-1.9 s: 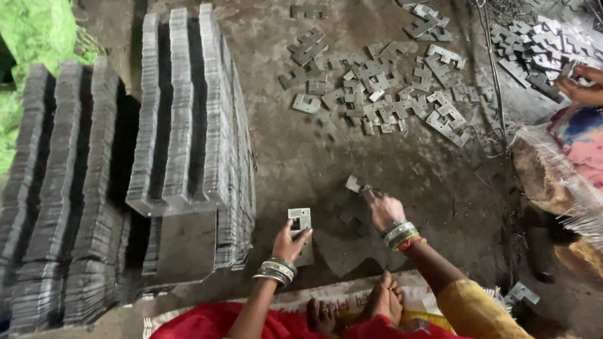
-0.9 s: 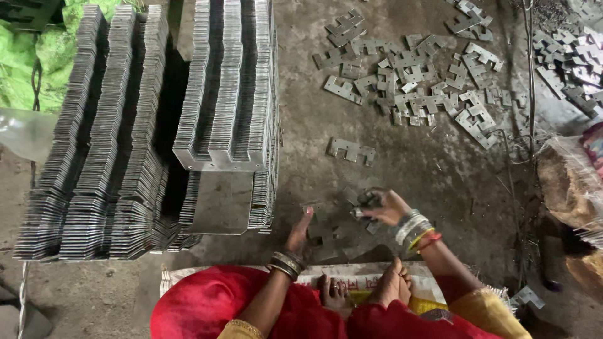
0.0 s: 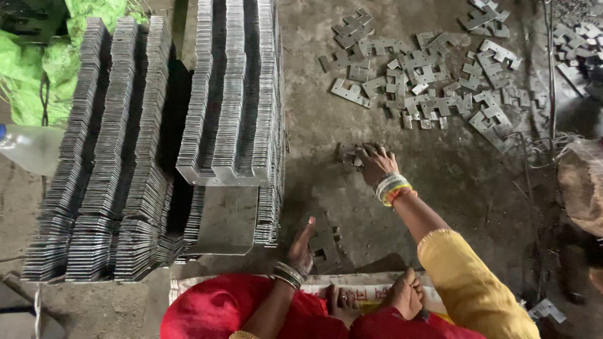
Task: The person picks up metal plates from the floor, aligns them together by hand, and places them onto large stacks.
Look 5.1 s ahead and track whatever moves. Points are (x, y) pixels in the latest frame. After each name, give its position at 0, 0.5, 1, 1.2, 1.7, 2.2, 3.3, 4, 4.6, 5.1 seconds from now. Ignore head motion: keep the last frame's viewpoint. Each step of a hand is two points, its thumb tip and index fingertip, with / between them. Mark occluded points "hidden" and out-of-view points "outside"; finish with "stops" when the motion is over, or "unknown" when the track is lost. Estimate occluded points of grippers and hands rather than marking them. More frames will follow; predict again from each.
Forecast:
bunch of E-shaped metal plates: (325, 247) (321, 234) (330, 232) (326, 236) (323, 239) (318, 246) (323, 231) (329, 237) (317, 234) (321, 225)
E-shaped metal plate: (352, 155) (366, 209) (363, 239) hidden hidden hidden hidden hidden hidden hidden
E-shaped metal plate: hidden hidden hidden hidden hidden (496, 186) (496, 186) (496, 186) (450, 181) hidden
left hand: (311, 223)/(322, 219) (311, 218)/(321, 217) (310, 218)/(317, 210) (304, 212)/(316, 212) (300, 214)/(311, 211) (290, 220)/(301, 211) (305, 215)/(320, 212) (321, 231)/(328, 223) (306, 227)/(317, 224) (331, 232)/(329, 223)
right hand: (362, 166)/(358, 147) (386, 217)/(381, 200) (375, 233)/(374, 221) (426, 241)/(433, 230) (421, 232)/(416, 225) (412, 241)/(403, 225) (491, 237)/(500, 241) (482, 203)/(489, 188) (445, 207)/(455, 199) (365, 254)/(368, 223)

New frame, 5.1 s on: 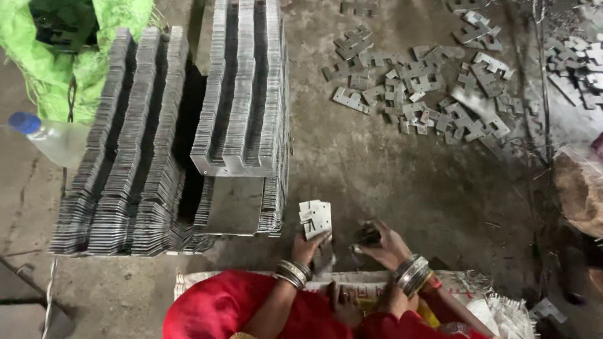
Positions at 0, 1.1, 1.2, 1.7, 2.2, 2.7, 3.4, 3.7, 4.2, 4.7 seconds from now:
bunch of E-shaped metal plates: (318, 226) (318, 246) (320, 236) (271, 180) (234, 182) (240, 181) hidden hidden hidden hidden
left hand: (327, 232)/(325, 224) (294, 220)/(298, 215) (297, 233)/(294, 225) (189, 288)/(177, 267) (157, 178)/(156, 157) (164, 175)/(167, 151) (354, 281)/(356, 260) (330, 284)/(334, 256) (333, 282)/(341, 247) (358, 266)/(362, 227)
right hand: (360, 251)/(362, 222) (341, 250)/(339, 231) (344, 242)/(346, 227) (303, 201)/(296, 174) (244, 194)/(262, 129) (256, 189)/(281, 139) (464, 223)/(477, 213) (516, 249)/(531, 255) (525, 245)/(554, 237) (506, 231)/(517, 226)

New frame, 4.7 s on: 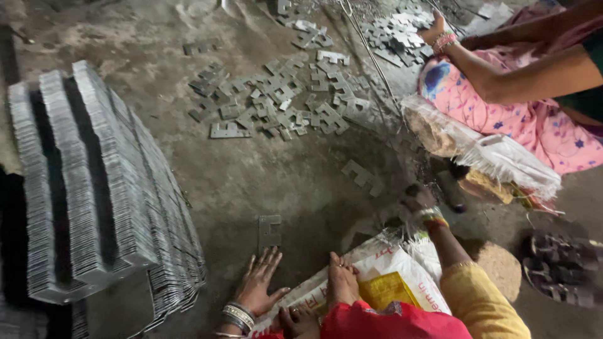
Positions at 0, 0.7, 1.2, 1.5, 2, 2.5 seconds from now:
bent wire hook: hidden hidden (344, 176) (434, 242) (358, 176) (366, 145)
E-shaped metal plate: hidden hidden (299, 150) (247, 164) stops
left hand: (290, 290)/(280, 250) (289, 282)/(277, 249) (288, 284)/(277, 251) (287, 283)/(276, 255) (276, 285)/(263, 262) (259, 284)/(249, 272)
right hand: (400, 194)/(406, 186) (446, 239)/(452, 230) (377, 232)/(379, 217) (462, 294)/(466, 273) (394, 233)/(396, 218) (373, 192)/(377, 180)

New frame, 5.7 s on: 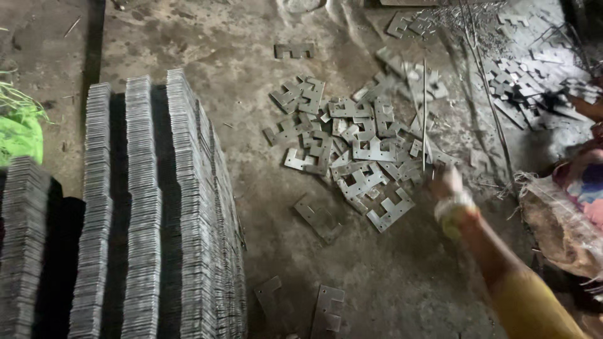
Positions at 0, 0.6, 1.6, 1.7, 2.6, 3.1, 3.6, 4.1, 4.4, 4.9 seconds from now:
bent wire hook: (424, 118) (419, 171) (488, 231) (501, 227) (490, 153) (497, 200) (497, 202) (452, 159) (413, 212) (495, 209)
right hand: (425, 170)/(424, 165) (418, 231)/(423, 219) (475, 262)/(480, 253) (483, 258)/(487, 251) (482, 198)/(483, 195) (487, 236)/(491, 229) (486, 238)/(484, 233) (449, 203)/(448, 201) (417, 284)/(418, 264) (491, 273)/(490, 251)

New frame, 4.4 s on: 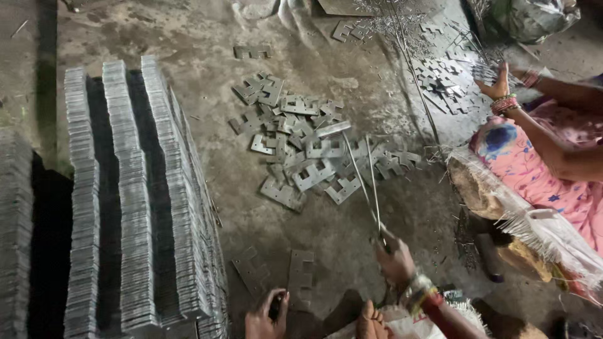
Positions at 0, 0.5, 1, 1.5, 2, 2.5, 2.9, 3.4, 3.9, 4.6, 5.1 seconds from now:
bent wire hook: (367, 184) (432, 176) (374, 220) (358, 186) (291, 88) (286, 93) (322, 167) (326, 177) (343, 204) (385, 190) (360, 160)
dark E-shaped metal plate: (252, 52) (252, 52) (252, 52) (252, 52) (252, 52) (246, 64) hidden hidden hidden hidden hidden
left hand: (284, 295)/(282, 293) (284, 303)/(280, 297) (284, 301)/(281, 296) (283, 305)/(279, 298) (290, 302)/(287, 302) (293, 304)/(290, 300) (285, 309)/(280, 305) (276, 328)/(270, 323) (268, 326)/(263, 319) (277, 321)/(269, 318) (276, 322)/(268, 322)
right hand: (375, 243)/(376, 228) (434, 229)/(432, 212) (389, 292)/(392, 270) (374, 234)/(377, 216) (304, 138)/(315, 128) (305, 142)/(306, 130) (367, 234)/(364, 214) (353, 229)/(365, 213) (379, 239)/(384, 231) (391, 218)/(403, 210) (357, 207)/(360, 204)

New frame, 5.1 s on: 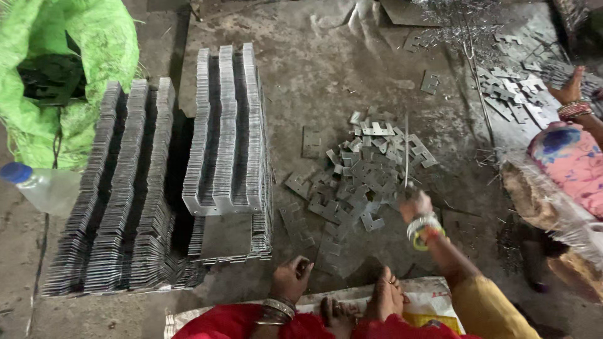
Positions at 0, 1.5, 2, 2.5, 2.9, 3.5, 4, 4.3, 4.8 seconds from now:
bent wire hook: (407, 153) (386, 206) (470, 178) (478, 180) stops
E-shaped metal plate: (330, 245) (330, 245) (330, 245) (330, 245) (367, 249) (347, 266) (335, 271) (332, 269) (331, 266)
E-shaped metal plate: hidden hidden (465, 222) (465, 222) (444, 226) (427, 254) (402, 262) hidden hidden
E-shaped metal plate: hidden hidden hidden hidden hidden hidden hidden (434, 234) (420, 252)
left hand: (312, 265)/(307, 264) (321, 267)/(314, 264) (325, 265)/(320, 262) (338, 264)/(335, 262) (363, 233)/(379, 245) (331, 245)/(333, 250) (324, 259)/(338, 263) (322, 252)/(332, 252) (323, 250)/(334, 250)
right hand: (399, 194)/(404, 193) (437, 250)/(437, 244) (497, 242)/(506, 240) (476, 228)/(467, 213) (446, 229)/(438, 221) (430, 253)/(436, 244) (414, 276)/(411, 256) (434, 242)/(445, 235) (423, 242)/(445, 239)

